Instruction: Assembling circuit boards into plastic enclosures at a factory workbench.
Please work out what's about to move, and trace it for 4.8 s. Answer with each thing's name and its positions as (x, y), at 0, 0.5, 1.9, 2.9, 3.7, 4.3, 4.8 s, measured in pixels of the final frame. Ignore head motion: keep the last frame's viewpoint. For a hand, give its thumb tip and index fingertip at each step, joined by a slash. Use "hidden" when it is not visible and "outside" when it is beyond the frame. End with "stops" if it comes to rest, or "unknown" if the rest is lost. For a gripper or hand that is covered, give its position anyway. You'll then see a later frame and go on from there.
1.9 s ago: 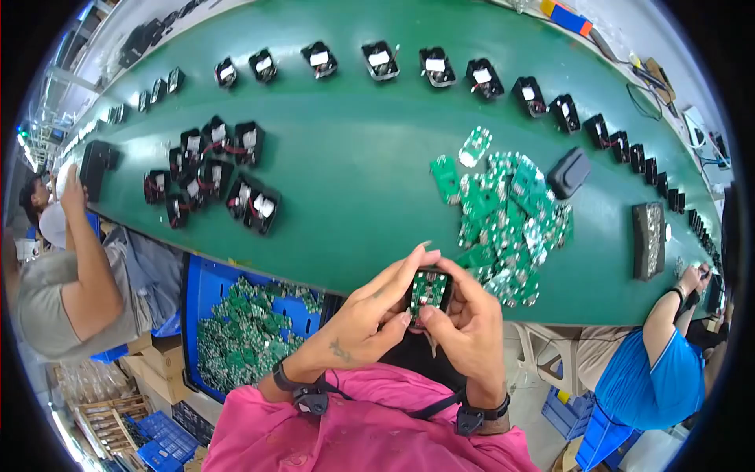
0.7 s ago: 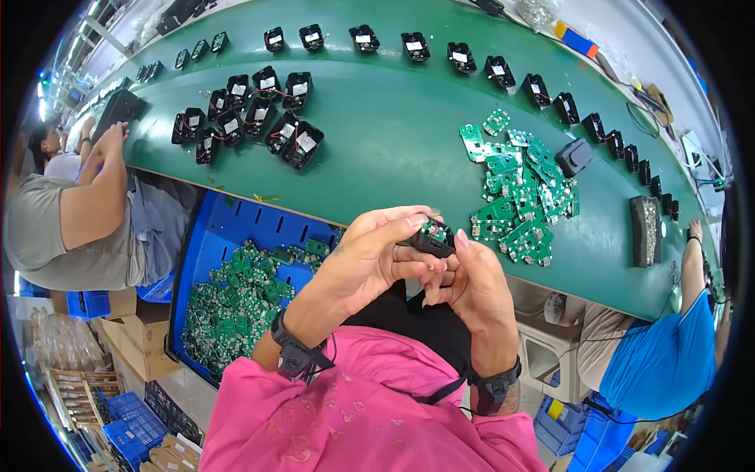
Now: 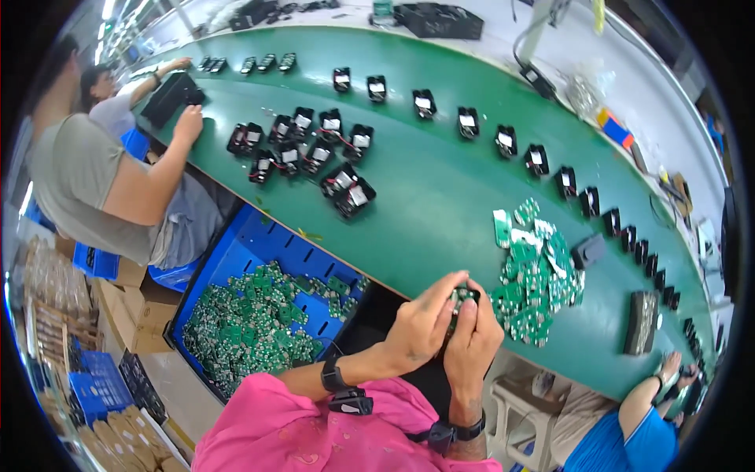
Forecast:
black enclosure with green circuit board: (464, 302) (427, 210) (309, 66) stops
black plastic enclosure: (342, 79) (342, 79) (444, 230) (460, 253) (462, 250) (471, 253) (458, 261)
green circuit board: hidden hidden (501, 229) (463, 252) (455, 258) (461, 274) (438, 273)
left hand: (451, 297)/(458, 270) (424, 218)/(416, 178) (432, 253)/(450, 199) (427, 269)/(432, 266) (450, 263)/(454, 230) (456, 286)/(475, 238) (443, 281)/(449, 244)
right hand: (468, 301)/(467, 282) (419, 249)/(458, 200) (502, 238)/(512, 237) (484, 252)/(480, 272) (470, 261)/(472, 272) (468, 272)/(470, 273) (455, 274)/(454, 273)

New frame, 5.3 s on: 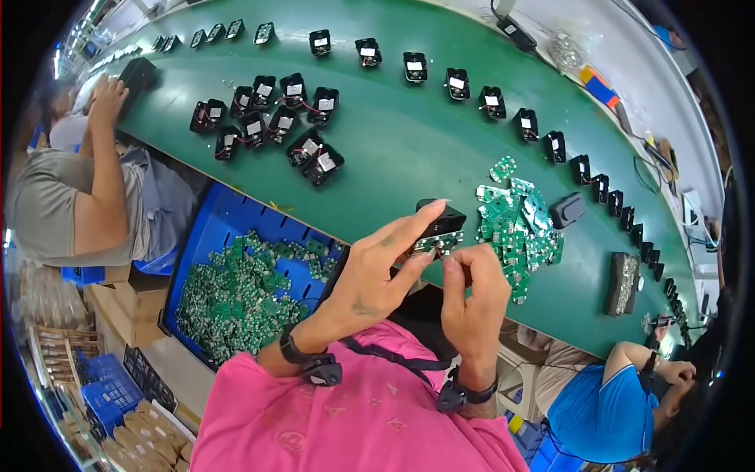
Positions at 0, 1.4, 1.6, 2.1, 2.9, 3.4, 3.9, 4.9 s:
black plastic enclosure: (440, 219) (438, 262) (445, 269) (439, 259) (440, 268) (430, 269) (434, 263) (432, 259)
green circuit board: (439, 242) (441, 271) (443, 285) (447, 280) (452, 283) (431, 278) (432, 265) (431, 266)
left hand: (422, 255)/(433, 202) (427, 262)/(436, 234) (431, 260)/(446, 243) (432, 274)/(438, 231) (427, 286)/(439, 243) (418, 284)/(433, 242) (419, 272)/(428, 234) (415, 272)/(426, 228)
right hand: (450, 260)/(455, 264) (463, 270)/(460, 279) (468, 276)/(464, 286) (466, 273)/(464, 273) (463, 275)/(465, 266) (441, 272)/(441, 279) (444, 262)/(447, 255) (443, 283)/(438, 287)

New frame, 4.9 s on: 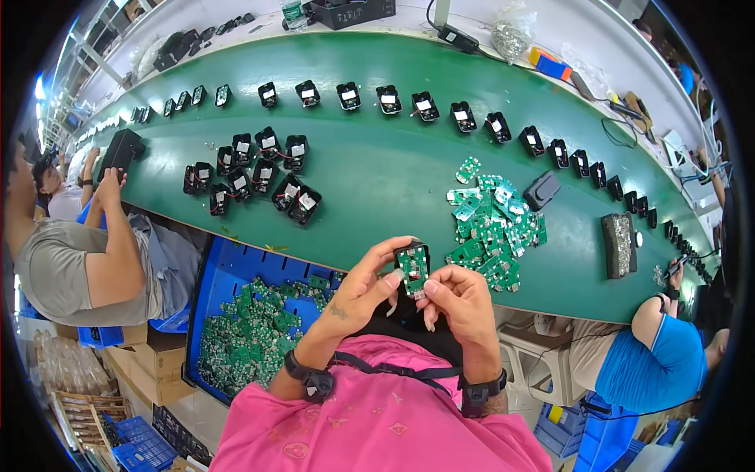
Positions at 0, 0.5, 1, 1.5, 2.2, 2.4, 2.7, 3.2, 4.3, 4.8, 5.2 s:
black plastic enclosure: (412, 262) (419, 267) (416, 261) (430, 269) (427, 268) (425, 267) (446, 271) (437, 261) (439, 248) (431, 246) (327, 181)
green circuit board: (413, 269) (420, 274) (418, 274) (431, 278) (428, 268) (425, 268) (445, 271) (438, 260) (439, 242) (430, 245) (326, 179)
left hand: (399, 277)/(402, 237) (406, 289)/(411, 239) (406, 277)/(408, 233) (412, 280)/(419, 236) (417, 283)/(416, 239) (413, 278)/(414, 241) (423, 274)/(422, 240) (419, 256)/(416, 233) (423, 238)/(436, 226) (427, 269)/(436, 210) (354, 190)/(345, 158)
right hand: (427, 282)/(425, 287) (432, 286)/(428, 289) (430, 289)/(425, 292) (435, 280)/(429, 290) (431, 276)/(439, 285) (431, 274)/(439, 280) (445, 264)/(444, 243) (431, 257)/(433, 241) (455, 231)/(443, 250) (441, 246)/(441, 228) (356, 226)/(367, 184)

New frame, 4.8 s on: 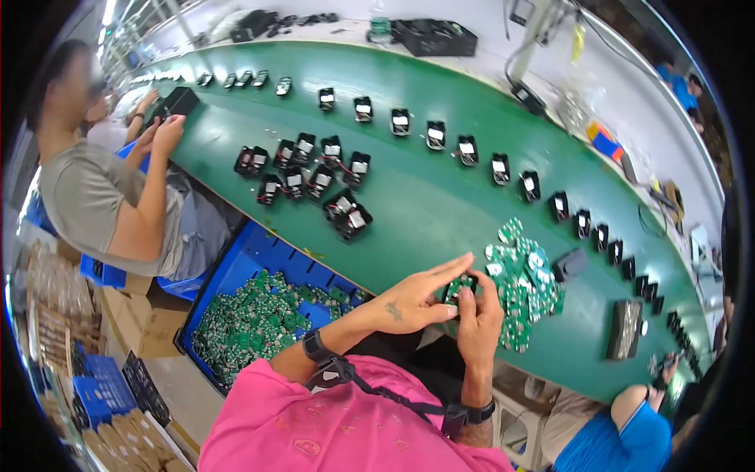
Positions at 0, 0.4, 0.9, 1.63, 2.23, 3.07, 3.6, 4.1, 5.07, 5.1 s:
black plastic enclosure: (461, 291) (387, 209) (294, 93) (299, 97) (300, 96) (297, 89) stops
green circuit board: (460, 290) (386, 207) (294, 92) (300, 95) (300, 93) (297, 88) stops
black plastic enclosure: (363, 109) (363, 109) (363, 109) (363, 109) (363, 109) (448, 265) (463, 272) stops
green circuit board: hidden hidden hidden hidden (510, 229) (514, 235) (521, 264) (455, 299) (462, 284) (462, 283)
left hand: (447, 309)/(470, 257) (401, 219)/(398, 187) (303, 99)/(289, 88) (293, 102)/(291, 97) (295, 96)/(289, 92) (433, 284)/(454, 236) (432, 307)/(443, 268) (440, 298)/(451, 284) (434, 289)/(437, 254) (435, 288)/(438, 252)
right hand: (465, 291)/(469, 274) (393, 252)/(413, 217) (419, 270)/(423, 264) (423, 275)/(424, 272) (420, 274)/(423, 271) (517, 236)/(532, 232) (522, 266)/(527, 259) (463, 305)/(465, 300) (471, 283)/(475, 284) (471, 283)/(476, 284)

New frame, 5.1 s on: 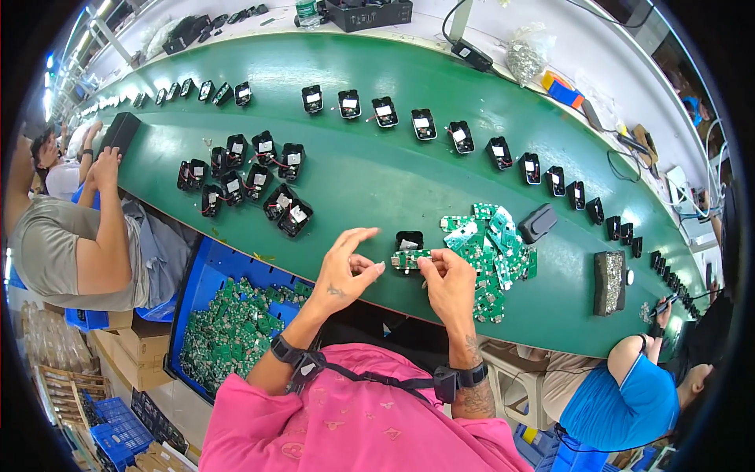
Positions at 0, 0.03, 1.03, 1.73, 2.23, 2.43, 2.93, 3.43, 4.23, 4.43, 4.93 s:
black plastic enclosure: (409, 248) (409, 248) (411, 255) (404, 255) (413, 252) (415, 255) (426, 265) (421, 262) (414, 280) (395, 306) (421, 294)
green circuit board: (412, 260) (412, 259) (401, 266) (393, 271) (412, 276) (413, 277) (418, 286) (409, 283) (413, 293) (398, 322) (423, 310)
left hand: (382, 270)/(380, 233) (383, 269)/(380, 231) (404, 272)/(407, 236) (393, 276)/(393, 238) (398, 289)/(400, 244) (401, 291)/(406, 247) (406, 297)/(425, 258) (403, 291)/(420, 251) (399, 279)/(405, 249) (387, 290)/(404, 272) (410, 295)/(416, 271)
right hand: (421, 258)/(427, 257) (421, 258)/(428, 257) (409, 267)/(410, 261) (404, 278)/(404, 273) (424, 288)/(426, 286) (424, 290)/(426, 287) (430, 295)/(432, 291) (426, 292)/(427, 290) (430, 306)/(430, 305) (419, 331)/(419, 326) (436, 310)/(430, 313)

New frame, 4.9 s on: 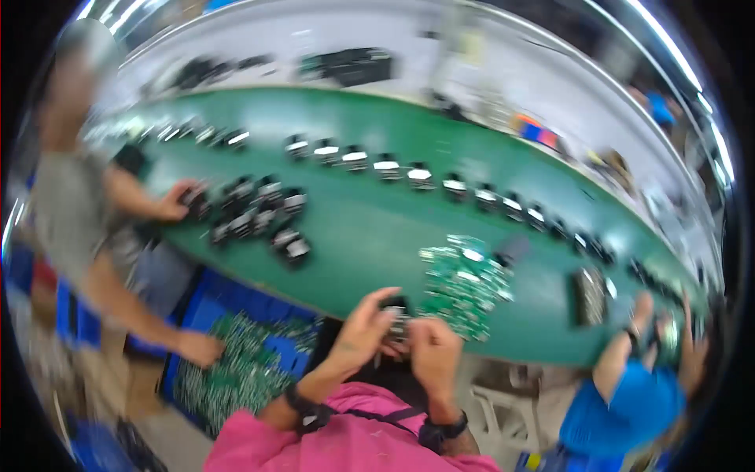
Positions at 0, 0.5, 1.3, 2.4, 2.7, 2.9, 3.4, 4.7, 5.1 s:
black plastic enclosure: (394, 312) (395, 314) (389, 310) (394, 292) (382, 289) (381, 288) (381, 273) (398, 309) (400, 314)
green circuit board: (398, 323) (401, 321) (393, 316) (394, 292) (382, 286) (381, 285) (381, 275) (398, 309) (399, 314)
left hand: (384, 312)/(387, 293) (394, 332)/(402, 295) (380, 323)/(387, 294) (382, 292)/(381, 276) (371, 276)/(382, 278) (370, 274)/(377, 271) (375, 294)/(380, 249) (386, 317)/(400, 289) (390, 326)/(400, 293)
right hand: (409, 322)/(404, 326) (419, 299)/(417, 322) (398, 315)/(404, 318) (402, 291)/(400, 280) (389, 281)/(383, 292) (387, 278)/(383, 288) (388, 294)/(385, 263) (396, 319)/(392, 295) (401, 327)/(397, 299)

